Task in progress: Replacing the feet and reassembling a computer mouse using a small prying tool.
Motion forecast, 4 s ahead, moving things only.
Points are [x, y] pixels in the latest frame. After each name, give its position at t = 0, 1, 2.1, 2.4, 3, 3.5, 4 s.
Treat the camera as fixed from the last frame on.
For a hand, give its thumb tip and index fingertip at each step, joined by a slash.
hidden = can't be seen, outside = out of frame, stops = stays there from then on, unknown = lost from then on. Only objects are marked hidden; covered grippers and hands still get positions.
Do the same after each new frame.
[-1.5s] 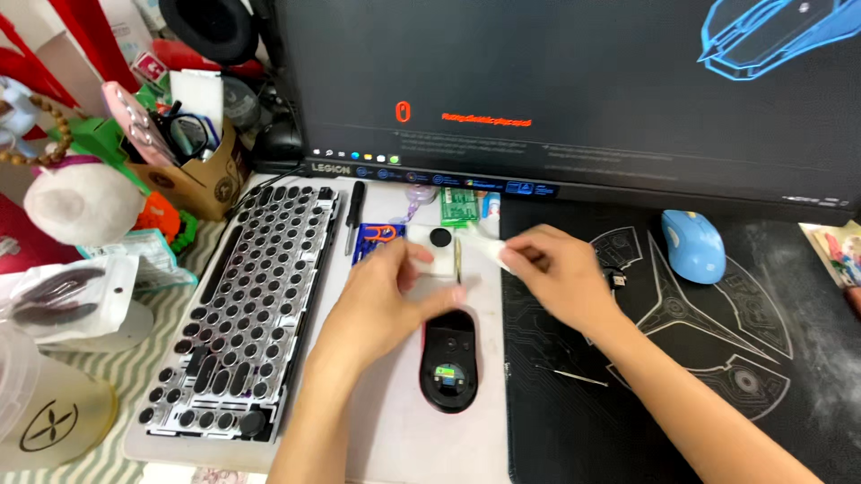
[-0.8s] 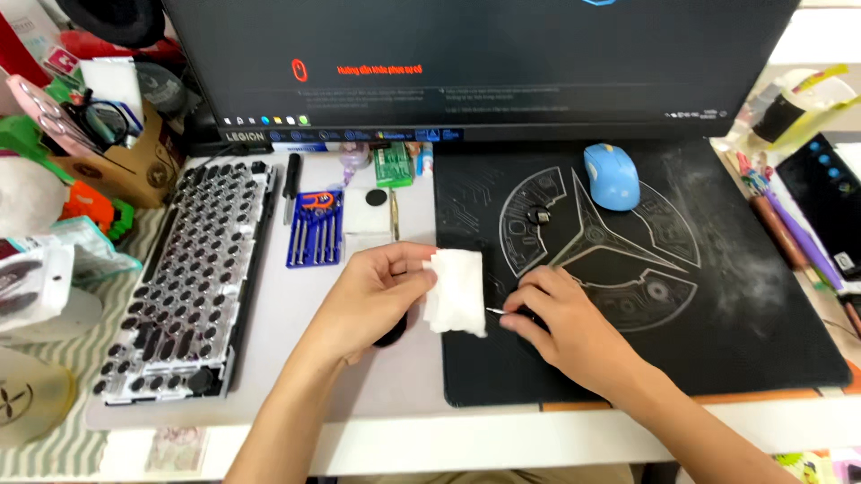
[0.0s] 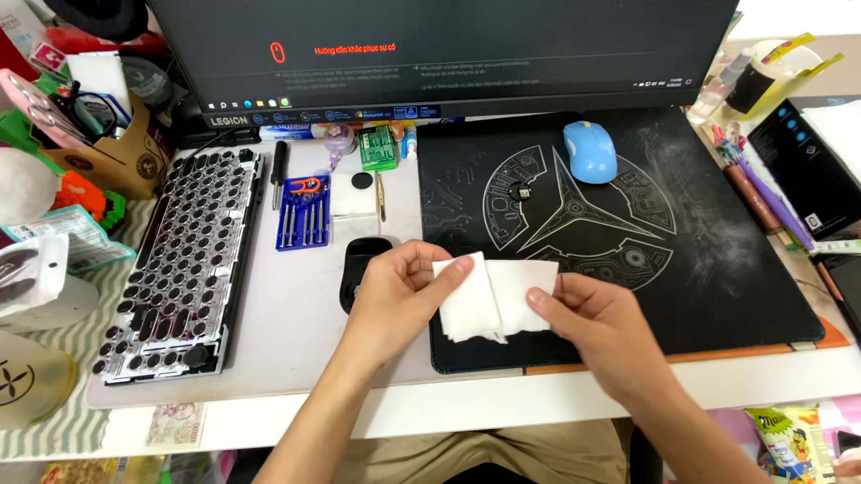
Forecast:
stained white wipe: [523, 294] [517, 254] [496, 305] [486, 305] [522, 327] [547, 301] [523, 308]
clean white wipe: [465, 296] [447, 300] hidden hidden hidden [431, 289] [431, 289]
left hand: [469, 265]/[456, 273] [499, 283]/[503, 272] [435, 271]/[450, 274] [429, 264]/[447, 268] [474, 263]/[470, 264] [536, 327]/[515, 299] [505, 352]/[505, 315]
right hand: [536, 297]/[519, 288] [497, 293]/[506, 243] [555, 293]/[552, 272] [558, 288]/[552, 266] [583, 303]/[565, 304] [588, 299]/[624, 241] [569, 347]/[567, 300]

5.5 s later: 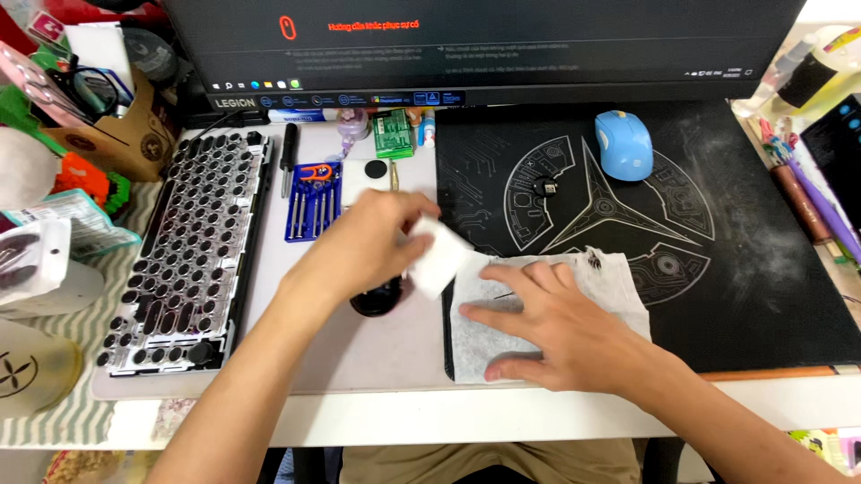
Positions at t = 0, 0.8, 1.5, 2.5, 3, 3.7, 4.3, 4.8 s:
light blue mouse: [623, 145] [623, 145] [623, 145] [623, 145] [623, 145] [623, 145] [623, 145] [652, 133]
clean white wipe: [439, 255] [454, 287] [482, 274] [483, 292] [517, 319] [516, 234] [510, 229] [510, 229]
left hand: [420, 244]/[437, 221] [456, 255]/[459, 258] [456, 255]/[455, 291] [390, 217]/[413, 230] [440, 315]/[455, 292] [470, 245]/[461, 210] [524, 265]/[523, 241] [490, 242]/[486, 219]
right hand: [485, 377]/[465, 312] [465, 331]/[471, 290] [544, 284]/[549, 307] [539, 294]/[523, 257] [565, 277]/[557, 246] [585, 197]/[596, 179] [554, 188]/[528, 163] [586, 156]/[566, 119]

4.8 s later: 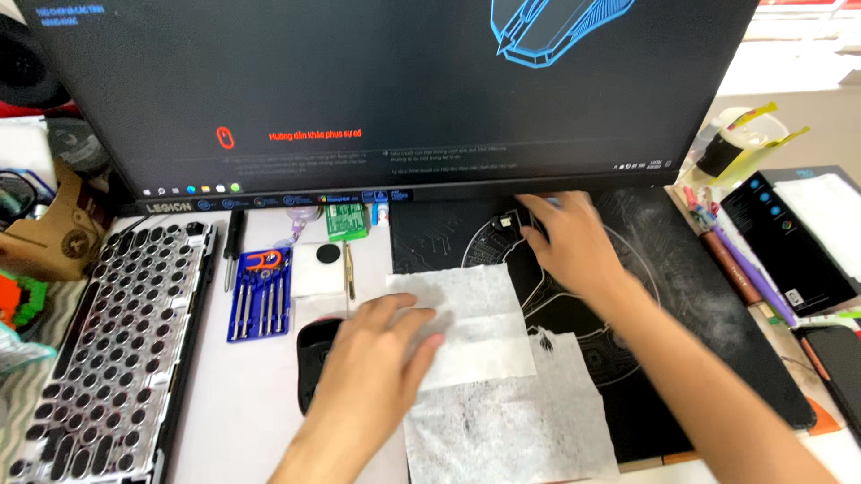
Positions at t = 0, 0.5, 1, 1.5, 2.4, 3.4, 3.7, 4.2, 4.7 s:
light blue mouse: [590, 206] [611, 196] [628, 189] stops
clean white wipe: [461, 325] [461, 325] [461, 325] [461, 321] [463, 302] [474, 272] [459, 266] [454, 277] [464, 293]
left hand: [441, 340]/[436, 313] [401, 332]/[400, 307] [386, 285]/[404, 258] [401, 283]/[408, 261] [402, 279]/[398, 246] [456, 420]/[448, 399] [462, 425]/[452, 370] [400, 294]/[387, 275] [400, 326]/[411, 307]
right hand: [530, 235]/[508, 202] [615, 206]/[634, 143] [548, 268]/[560, 259] [504, 298]/[510, 300] [513, 277]/[516, 289] [500, 241]/[485, 243] [478, 240]/[471, 240] [514, 274]/[503, 273] [522, 286]/[519, 273]

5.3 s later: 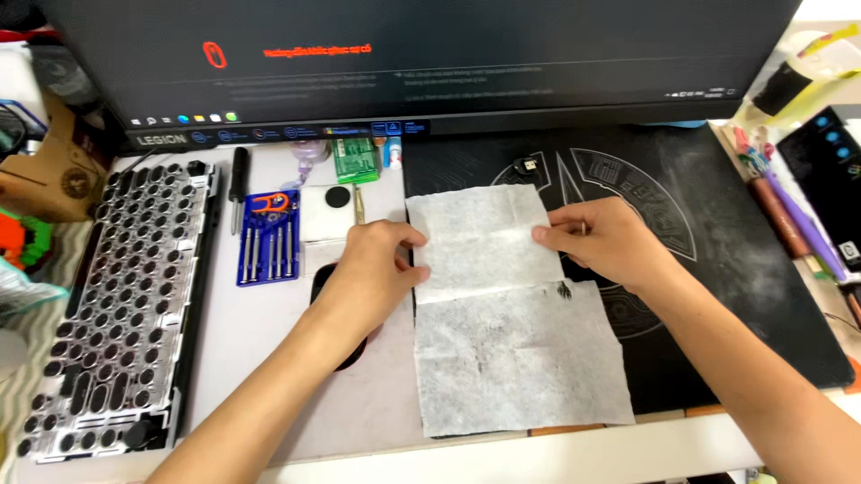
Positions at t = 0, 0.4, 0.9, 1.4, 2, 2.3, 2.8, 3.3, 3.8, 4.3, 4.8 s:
pink and black mouse: [336, 316] [336, 316] [336, 316] [336, 316] [336, 316] [336, 316] [307, 336] [342, 256] [410, 229] [420, 234] [389, 239]
small metal prying screwdriver: [584, 229] [585, 229] [587, 230] [589, 231] [576, 216] stops
left hand: [415, 276]/[417, 247] [445, 261]/[450, 232] [489, 267]/[493, 238] [547, 284]/[531, 230] [349, 282]/[361, 273] [263, 323]/[257, 306] [340, 313]/[302, 274] [366, 264]/[371, 234] [417, 247]/[427, 212] [415, 251]/[432, 219] [398, 234]/[417, 245]
right hand: [552, 233]/[551, 221] [543, 239]/[546, 225] [578, 216]/[569, 196] [574, 229]/[565, 207] [540, 285]/[515, 233] [489, 352]/[449, 301] [462, 405]/[413, 358] [470, 258]/[446, 249] [468, 270]/[455, 239] [476, 268]/[460, 233] [534, 217]/[536, 228]

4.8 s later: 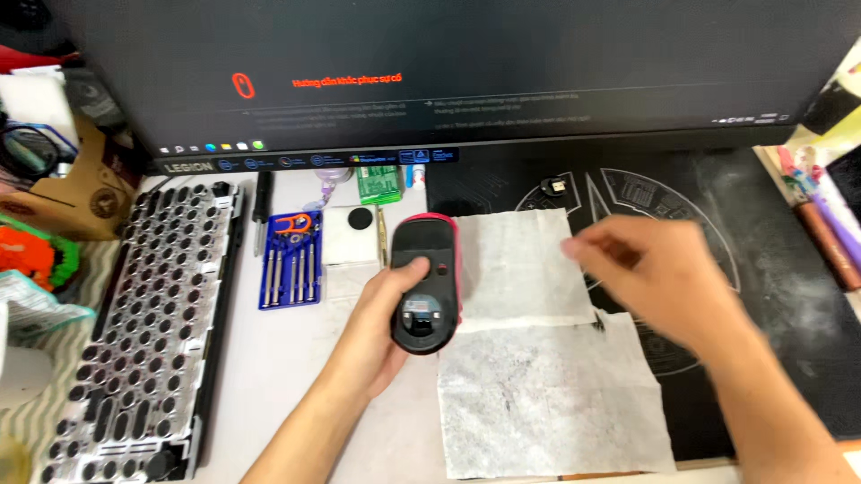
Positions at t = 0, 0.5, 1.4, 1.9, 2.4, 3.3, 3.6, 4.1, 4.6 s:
pink and black mouse: [425, 282] [438, 271] [476, 326] [471, 322] [471, 319] [478, 305] [488, 312] stops
small metal prying screwdriver: [612, 239] [612, 233] [509, 320] [480, 351] [478, 347] [487, 335] [494, 330] [498, 325] [495, 323]
left hand: [426, 264]/[444, 274] [391, 243]/[444, 231] [467, 381]/[466, 286] [467, 375]/[463, 283] [468, 373]/[466, 282] [488, 357]/[455, 278] [495, 365]/[462, 287] stops
right hand: [568, 247]/[569, 257] [609, 245]/[632, 259] [524, 323]/[516, 307] [502, 344]/[491, 355] [507, 340]/[491, 349] [511, 333]/[496, 338] [509, 331]/[507, 334] [517, 313]/[510, 324] [511, 325]/[510, 320]

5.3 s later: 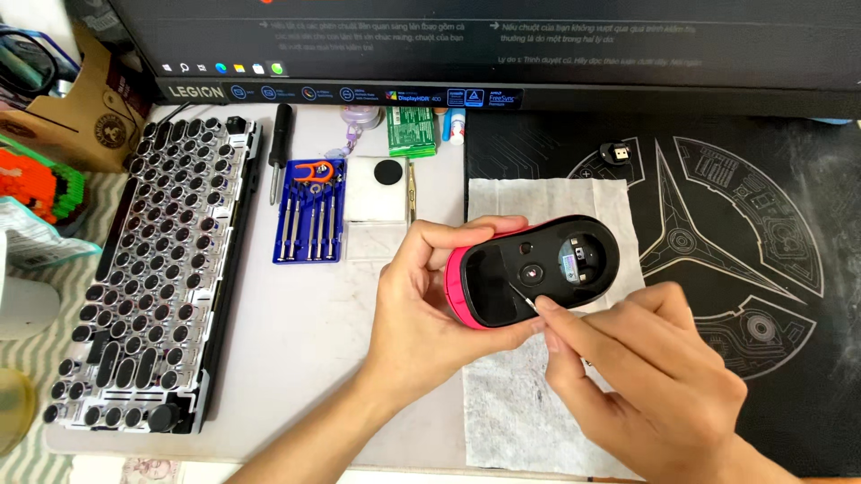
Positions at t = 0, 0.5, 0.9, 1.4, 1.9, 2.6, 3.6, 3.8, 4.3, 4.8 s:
pink and black mouse: [533, 272] [533, 272] [538, 281] [546, 302] [550, 316] [548, 358] [522, 375] [525, 387] [512, 364] [495, 354]
small metal prying screwdriver: [530, 302] [524, 302] [527, 295] [553, 287] [557, 289] [555, 310] [572, 307] [560, 320] [569, 295] [574, 291]
left hand: [540, 327]/[486, 244] [538, 325]/[482, 253] [543, 333]/[496, 265] [543, 356]/[514, 265] [543, 367]/[527, 278] [528, 411]/[547, 308] [482, 378]/[559, 290] [490, 386]/[562, 300] [472, 367]/[551, 281] [445, 341]/[536, 265]
right hand: [557, 312]/[543, 311] [538, 328]/[537, 312] [547, 326]/[542, 310] [588, 286]/[579, 287] [606, 284]/[577, 289] [591, 301]/[564, 301] [597, 305]/[586, 304] [582, 319]/[573, 311] [596, 298]/[595, 291] [603, 290]/[601, 285]

